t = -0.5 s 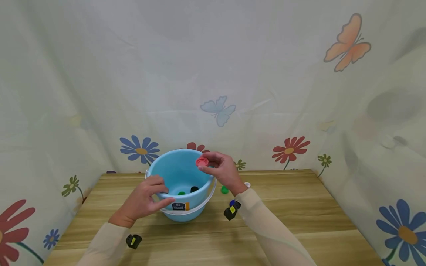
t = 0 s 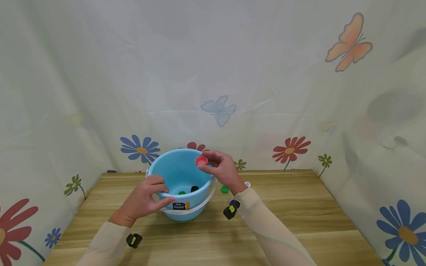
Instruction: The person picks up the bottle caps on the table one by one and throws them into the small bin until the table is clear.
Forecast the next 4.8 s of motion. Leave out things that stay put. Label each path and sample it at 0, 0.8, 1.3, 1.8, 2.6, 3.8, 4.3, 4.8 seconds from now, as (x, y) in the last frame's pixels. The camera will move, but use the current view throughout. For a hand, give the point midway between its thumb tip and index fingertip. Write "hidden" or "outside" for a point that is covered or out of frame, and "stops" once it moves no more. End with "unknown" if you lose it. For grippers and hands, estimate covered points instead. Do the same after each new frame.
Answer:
right hand: (197, 159) (199, 159) (204, 160) (209, 162) (216, 168) (225, 183) (225, 186) (225, 187)

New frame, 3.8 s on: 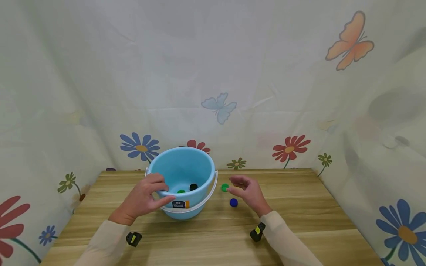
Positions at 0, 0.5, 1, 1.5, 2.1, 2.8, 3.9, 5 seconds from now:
right hand: (225, 182) (225, 184) (225, 185) (227, 187) (227, 189) (227, 193) (227, 198) (227, 200)

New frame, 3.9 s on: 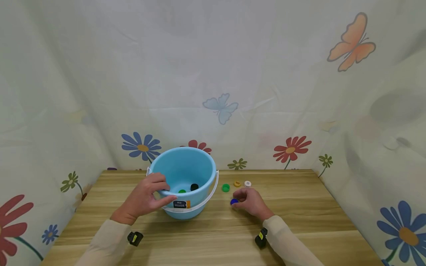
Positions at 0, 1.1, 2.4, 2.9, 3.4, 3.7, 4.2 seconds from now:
blue bottle cap: (234, 202) (234, 203) (234, 202) (236, 197) (236, 191) (235, 186) (233, 178)
right hand: (228, 199) (228, 201) (228, 200) (230, 195) (229, 189) (229, 185) (227, 177)

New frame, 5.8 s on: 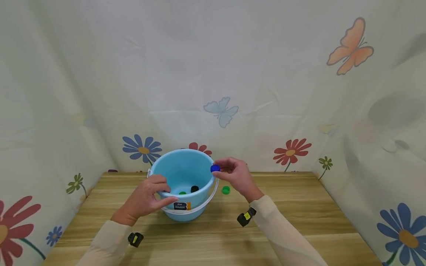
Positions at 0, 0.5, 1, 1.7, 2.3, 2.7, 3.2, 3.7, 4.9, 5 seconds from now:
blue bottle cap: (215, 168) (211, 166) (208, 164) (204, 163) (203, 163) hidden hidden hidden hidden hidden
right hand: (210, 167) (206, 165) (203, 162) (200, 161) (198, 162) (197, 162) (199, 160) (207, 160) (230, 166) (231, 166)

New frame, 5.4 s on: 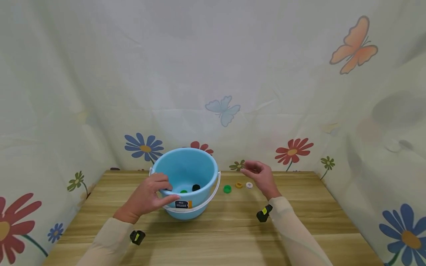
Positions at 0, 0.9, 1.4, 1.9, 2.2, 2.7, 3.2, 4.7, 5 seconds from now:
right hand: (239, 166) (242, 171) (242, 172) (243, 174) (242, 176) (243, 180) stops

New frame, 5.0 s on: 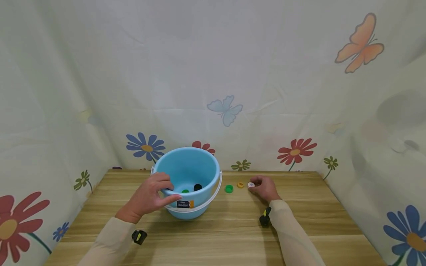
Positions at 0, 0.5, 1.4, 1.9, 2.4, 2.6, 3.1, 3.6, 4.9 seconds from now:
white bottle cap: (251, 185) (252, 185) (253, 185) (253, 182) (253, 179) (251, 177) (248, 174) (243, 170) (220, 162)
right hand: (245, 183) (245, 184) (246, 183) (247, 181) (246, 177) (245, 176) (242, 172) (237, 169) (214, 161)

